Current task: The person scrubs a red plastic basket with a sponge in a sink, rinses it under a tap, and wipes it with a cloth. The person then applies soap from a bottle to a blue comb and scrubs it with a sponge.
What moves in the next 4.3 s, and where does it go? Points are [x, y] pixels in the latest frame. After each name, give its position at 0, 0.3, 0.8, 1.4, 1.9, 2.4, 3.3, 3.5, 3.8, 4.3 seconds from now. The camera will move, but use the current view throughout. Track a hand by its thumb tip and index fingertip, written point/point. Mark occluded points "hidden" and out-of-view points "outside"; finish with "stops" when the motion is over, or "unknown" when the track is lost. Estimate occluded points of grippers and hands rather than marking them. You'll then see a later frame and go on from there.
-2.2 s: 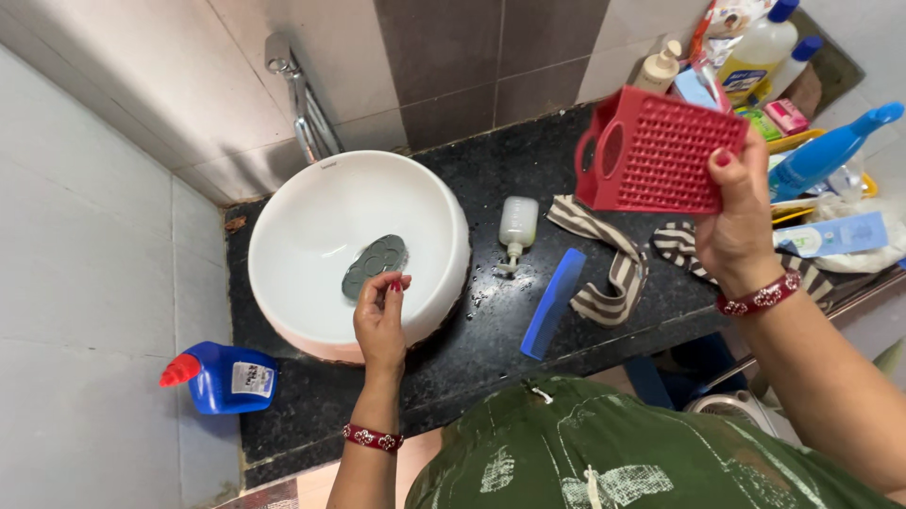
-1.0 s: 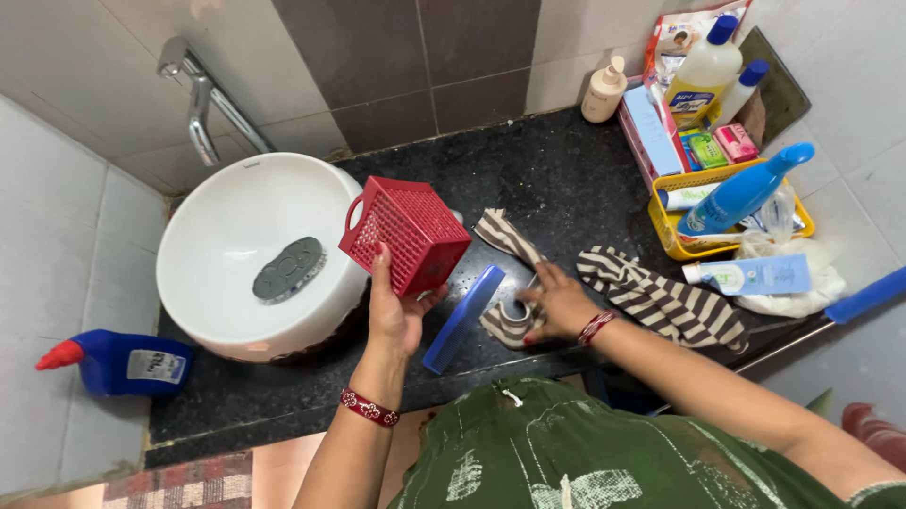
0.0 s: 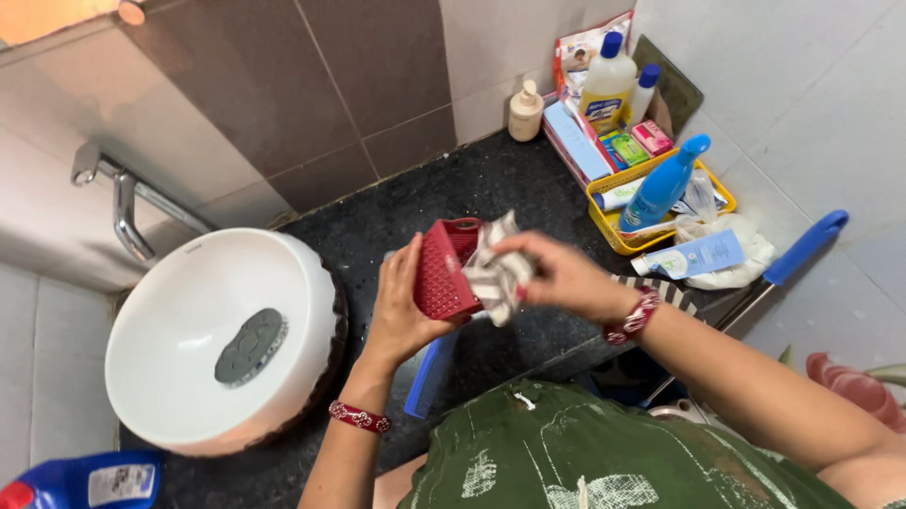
red plastic basket: [447, 269] [449, 254] [420, 281] [389, 260] [404, 279] [373, 266] [372, 259] [361, 246] [372, 278] [347, 282]
narrow striped cloth: [497, 269] [509, 273] [468, 281] hidden hidden [391, 315] [458, 278] [442, 283] [417, 293] [366, 312]
left hand: [468, 319]/[418, 235] [442, 296]/[367, 216] [373, 267]/[388, 252] [330, 299]/[370, 250] [356, 268]/[387, 256] [306, 264]/[342, 251] [303, 276]/[357, 265] [304, 276]/[326, 258] [303, 283]/[345, 255] [265, 287]/[311, 255]
right hand: [518, 295]/[502, 253] [475, 296]/[466, 263] [433, 362]/[403, 320] [403, 311]/[384, 263] [419, 323]/[411, 306] [410, 317]/[391, 305] [398, 321]/[368, 286] [372, 304]/[355, 273] [371, 358]/[327, 320] [358, 366]/[354, 316]

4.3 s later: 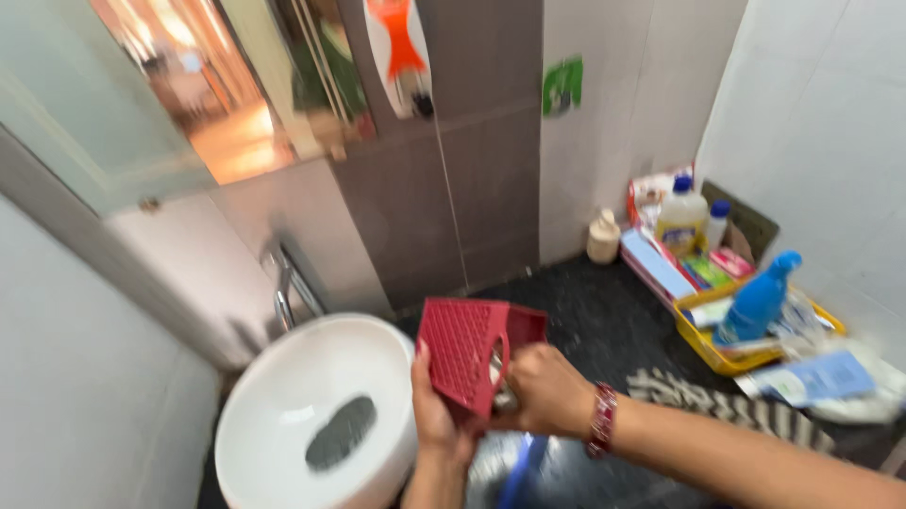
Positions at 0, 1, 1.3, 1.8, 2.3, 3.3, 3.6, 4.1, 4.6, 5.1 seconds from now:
red plastic basket: [477, 351] [528, 303] [531, 316] [541, 339] [538, 328] [547, 329] [501, 362] [409, 316] [488, 343] [542, 252]
narrow striped cloth: [500, 373] hidden hidden hidden [548, 388] [574, 348] [556, 351] [589, 325] [592, 333] [610, 349]
left hand: [417, 346]/[449, 326] [461, 314]/[498, 305] [473, 333]/[510, 315] [490, 321]/[517, 315] [486, 316]/[519, 313] [495, 327]/[521, 324] [456, 368]/[483, 355] [369, 350]/[396, 321] [442, 349]/[467, 343] [501, 241]/[495, 227]
right hand: [483, 425]/[481, 381] [525, 359]/[519, 329] [530, 364]/[531, 330] [538, 416]/[530, 385] [535, 400]/[526, 342] [546, 377]/[565, 356] [541, 370]/[551, 357] [613, 293]/[587, 302] [606, 310]/[594, 314] [618, 326]/[610, 325]

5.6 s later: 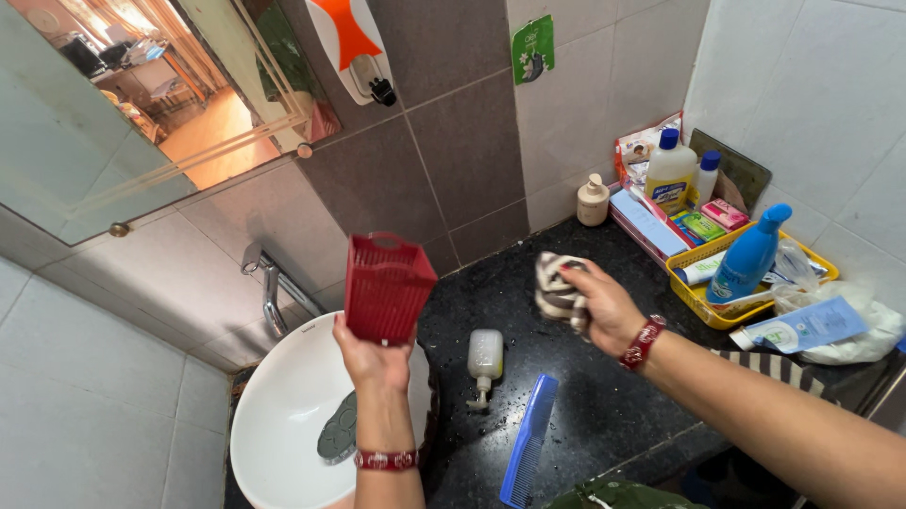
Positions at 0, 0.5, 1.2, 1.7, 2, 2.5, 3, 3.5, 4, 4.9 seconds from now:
red plastic basket: [386, 288] [421, 341] [528, 341] [524, 346] [514, 348] [509, 349] [508, 339] [508, 326] [505, 338] [510, 338]
narrow striped cloth: [561, 290] [497, 295] [554, 343] [561, 366] [565, 381] [573, 407] [552, 382] [530, 357] [507, 330] [510, 345]
left hand: [337, 317]/[362, 293] [373, 362]/[396, 343] [451, 350]/[452, 336] [458, 348]/[458, 337] [449, 346]/[451, 335] [447, 347]/[445, 334] [459, 331]/[477, 325] [458, 326]/[477, 318] [446, 356]/[477, 341] [450, 329]/[479, 322]
right hand: [568, 270]/[556, 268] [489, 309]/[482, 288] [540, 384]/[525, 356] [533, 385]/[512, 349] [526, 384]/[510, 354] [518, 385]/[503, 359] [519, 398]/[502, 364] [521, 377]/[511, 348] [501, 393]/[491, 360] [530, 399]/[511, 376]

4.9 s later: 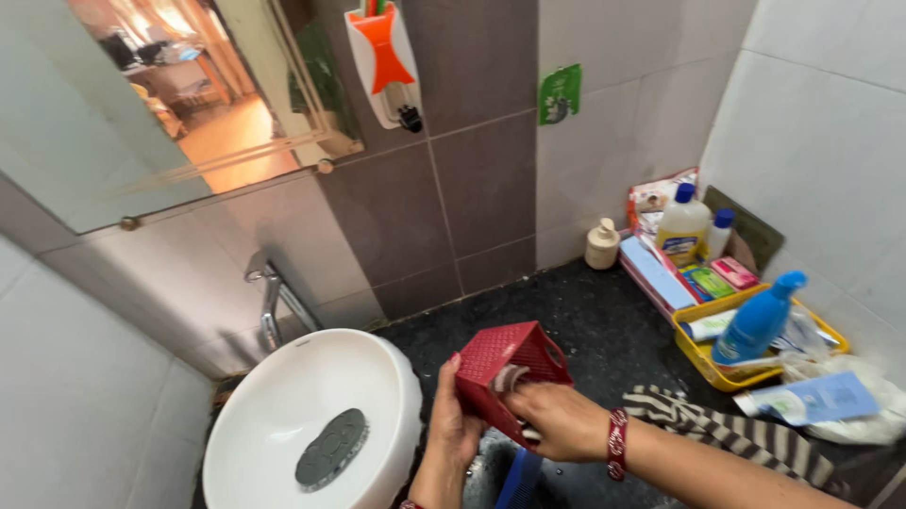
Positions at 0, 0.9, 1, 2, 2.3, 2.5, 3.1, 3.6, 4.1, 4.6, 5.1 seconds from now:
red plastic basket: [510, 373] [502, 386] [508, 376] [498, 347] [503, 375] [501, 360] [500, 381] [487, 361] [481, 356] [495, 346] [504, 356]
narrow striped cloth: [510, 380] [506, 397] [508, 378] [511, 388] hidden hidden hidden [509, 419] [500, 392] [516, 415] [512, 409]
left hand: [451, 357]/[479, 353] [447, 371]/[479, 362] [451, 369]/[487, 365] [443, 348]/[459, 336] [454, 349]/[471, 346] [432, 351]/[472, 349] [442, 350]/[473, 348] [440, 343]/[458, 338] [431, 362]/[462, 342] [432, 337]/[465, 337] [463, 353]/[470, 348]
right hand: [524, 439]/[508, 412] [508, 408]/[504, 407] [528, 446]/[504, 414] [502, 415]/[482, 387] [514, 455]/[489, 430] [513, 433]/[503, 412] [519, 445]/[502, 424] [507, 428]/[488, 410] [497, 423]/[470, 374] [519, 410]/[506, 393] [514, 403]/[505, 397]

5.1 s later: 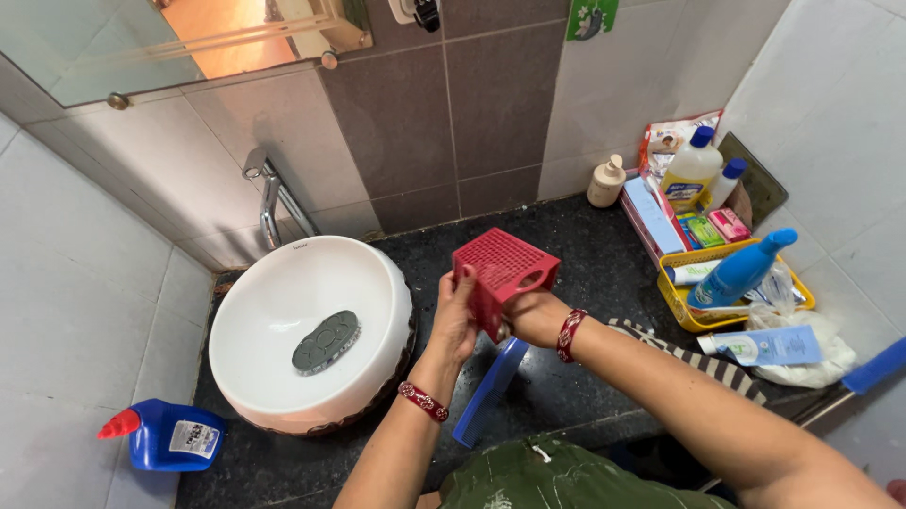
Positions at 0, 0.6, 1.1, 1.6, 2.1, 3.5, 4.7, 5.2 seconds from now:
red plastic basket: [503, 277] [501, 296] [486, 308] [471, 305] [462, 313] [456, 309] [532, 259] [593, 277]
narrow striped cloth: [504, 327] [503, 335] [486, 344] [479, 332] hidden hidden [528, 333] [528, 333]
left hand: [465, 269]/[469, 267] [454, 287]/[474, 293] [437, 287]/[457, 290] [406, 299]/[448, 289] [414, 293]/[430, 287] [411, 292]/[421, 273] [448, 299]/[459, 292] [480, 302]/[489, 300]
right hand: [507, 322]/[498, 316] [504, 334]/[502, 327] [497, 345]/[474, 334] [466, 339]/[454, 330] [457, 336]/[449, 322] [461, 325]/[446, 315] [564, 294]/[555, 280] [619, 292]/[601, 285]

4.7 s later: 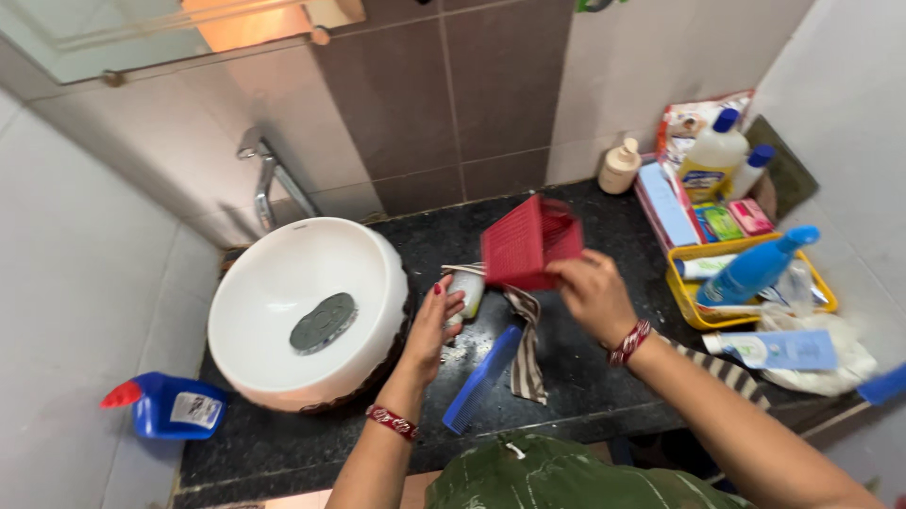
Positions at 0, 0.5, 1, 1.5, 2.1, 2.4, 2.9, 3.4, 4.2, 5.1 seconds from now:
red plastic basket: [531, 245] [596, 264] [517, 267] [609, 220] [628, 197] stops
blue comb: [481, 378] [481, 378] [481, 378] [481, 378] [481, 378] [481, 378] [481, 378] [478, 383] [454, 338] [261, 330]
translucent soap pump bottle: [466, 296] [466, 296] [466, 296] [466, 296] [466, 296] [466, 296] [467, 296] [433, 333] [406, 336] [400, 329]
left hand: [436, 287]/[451, 279] [470, 291]/[482, 288] [507, 268]/[487, 256] [528, 264]/[516, 258] [513, 277]/[513, 273] [450, 296]/[453, 291] [470, 321]/[448, 287] [426, 321]/[429, 297] [437, 368]/[435, 339] [246, 379]/[239, 339]
right hand: [559, 284]/[550, 269] [622, 281]/[604, 274] [567, 284]/[551, 278] [639, 232]/[623, 226] [654, 214]/[643, 191] [627, 313]/[612, 293] [537, 362]/[510, 340] [522, 353]/[504, 346] [476, 329]/[472, 312] [411, 324]/[406, 272]

